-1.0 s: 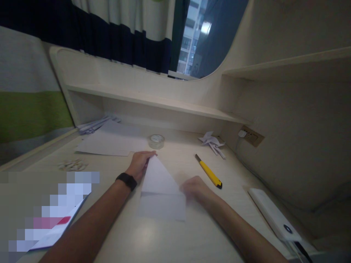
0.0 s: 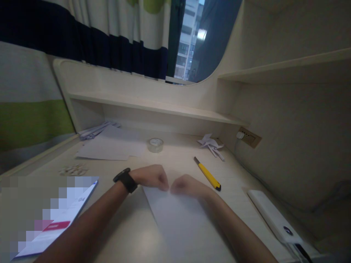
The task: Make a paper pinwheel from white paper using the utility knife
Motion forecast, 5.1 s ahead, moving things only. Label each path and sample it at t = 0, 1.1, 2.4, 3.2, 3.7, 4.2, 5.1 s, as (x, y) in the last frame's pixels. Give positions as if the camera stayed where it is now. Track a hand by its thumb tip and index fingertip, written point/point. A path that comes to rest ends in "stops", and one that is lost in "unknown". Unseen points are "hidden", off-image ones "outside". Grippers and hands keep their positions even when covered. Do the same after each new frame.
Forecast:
folded white paper sheet: (174, 213) (163, 188) (164, 184) (162, 183) (166, 180) (167, 178) (173, 180)
left hand: (167, 188)/(166, 191) (159, 187)/(162, 188) (143, 222)/(154, 211) (153, 217)/(153, 201) (167, 225)/(165, 211) (175, 211)/(175, 207) (161, 168)/(158, 172)
right hand: (174, 193)/(172, 196) (167, 183)/(161, 179) (167, 166)/(166, 161) (168, 165)/(166, 159) (176, 168)/(183, 164) (170, 177)/(173, 164) (177, 170)/(177, 163)

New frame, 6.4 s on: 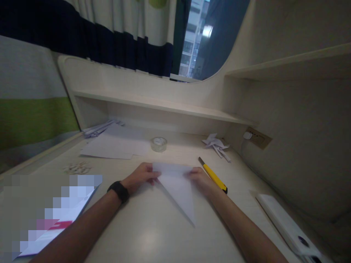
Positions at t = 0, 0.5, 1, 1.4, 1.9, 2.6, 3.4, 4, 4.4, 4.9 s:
folded white paper sheet: (178, 186) (178, 188) (175, 188) (176, 188) (176, 187) (173, 192) (170, 193) (170, 186) (171, 193) (169, 196)
left hand: (164, 174)/(161, 178) (160, 174)/(164, 172) (162, 169)/(162, 175) (164, 174)/(164, 173) (166, 175)/(165, 176) (165, 176)/(157, 184) (163, 176)/(158, 183) (162, 171)/(158, 179) (165, 179)/(160, 185) (164, 180)/(162, 186)
right hand: (184, 177)/(183, 176) (187, 178)/(183, 173) (187, 181)/(182, 176) (191, 181)/(184, 176) (176, 169)/(175, 174) (169, 180)/(169, 181) (178, 182)/(176, 182) (185, 168)/(180, 165) (174, 178)/(176, 181) (172, 180)/(173, 182)

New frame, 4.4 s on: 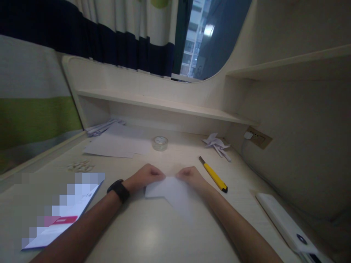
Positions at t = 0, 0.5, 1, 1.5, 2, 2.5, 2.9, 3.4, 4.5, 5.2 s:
folded white paper sheet: (172, 191) (170, 194) (178, 187) (180, 181) (172, 193) (168, 189) (168, 189) (169, 186) (181, 189) (177, 201)
left hand: (166, 177)/(161, 183) (166, 178)/(163, 184) (162, 176)/(158, 183) (162, 164)/(161, 172) (164, 173)/(161, 179) (160, 169)/(158, 174) (161, 171)/(160, 173) (161, 170)/(160, 171) (161, 175)/(156, 184) (170, 180)/(164, 188)
right hand: (175, 176)/(177, 179) (173, 179)/(174, 181) (182, 172)/(183, 174) (184, 169)/(185, 171) (176, 180)/(176, 180) (189, 173)/(187, 175) (175, 178)/(178, 180) (176, 183)/(176, 177) (182, 176)/(184, 177) (175, 186)/(174, 187)

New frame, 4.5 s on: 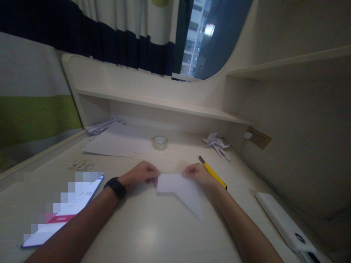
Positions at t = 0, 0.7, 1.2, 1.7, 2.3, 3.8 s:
folded white paper sheet: (181, 188) (177, 200) (168, 189) (162, 187) (168, 187) (170, 185)
left hand: (162, 175)/(156, 183) (170, 179)/(164, 187) (163, 172)/(155, 179) (162, 170)/(156, 177) (160, 163)/(162, 165) (155, 171)/(154, 166)
right hand: (183, 176)/(184, 176) (175, 185)/(174, 186) (189, 177)/(188, 180) (163, 194)/(161, 177) (178, 167)/(177, 174) (211, 173)/(214, 167)

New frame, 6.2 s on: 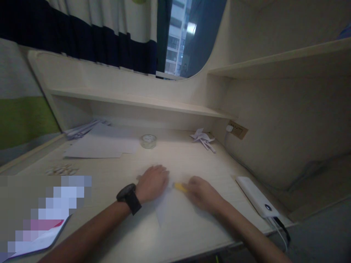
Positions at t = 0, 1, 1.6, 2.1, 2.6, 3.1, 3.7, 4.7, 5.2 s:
folded white paper sheet: (163, 194) (154, 212) (154, 212) (154, 212) (154, 212) (149, 189) (151, 190) (163, 191) (164, 191)
yellow utility knife: (183, 188) (179, 193) (180, 193) (180, 192) (196, 177) (199, 180) stops
left hand: (170, 178)/(169, 177) (170, 187)/(166, 175) (170, 192)/(166, 176) (170, 192)/(165, 176) (171, 196)/(170, 178) (155, 222)/(163, 217) (142, 212)/(146, 214) (155, 198)/(163, 184) (161, 196)/(165, 181)
right hand: (188, 194)/(182, 190) (189, 202)/(179, 195) (190, 200)/(179, 193) (191, 200)/(180, 193) (203, 184)/(196, 176) (157, 204)/(157, 192) (175, 186)/(166, 187) (168, 209)/(168, 187) (166, 215)/(165, 192)

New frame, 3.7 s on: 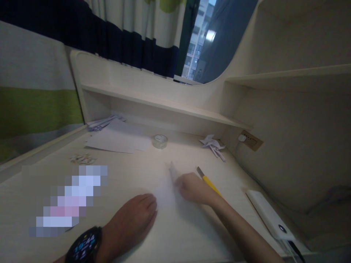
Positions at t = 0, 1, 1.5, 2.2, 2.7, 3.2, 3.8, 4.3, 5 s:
folded white paper sheet: (166, 190) (174, 192) (175, 193) (175, 193) (175, 193) (175, 193) (175, 193) (177, 188) (168, 199)
left hand: (154, 210)/(156, 212) (164, 198)/(172, 186) (170, 197)/(174, 183) (170, 197)/(174, 183) (170, 198)/(175, 183) (169, 199)/(174, 184) (171, 191)/(175, 179) (171, 188)/(171, 181) (168, 186)/(170, 179)
right hand: (185, 190)/(175, 188) (177, 211)/(177, 190) (175, 217)/(174, 194) (175, 217)/(175, 192) (176, 218)/(175, 193) (177, 219)/(176, 194) (174, 197)/(173, 181) unknown

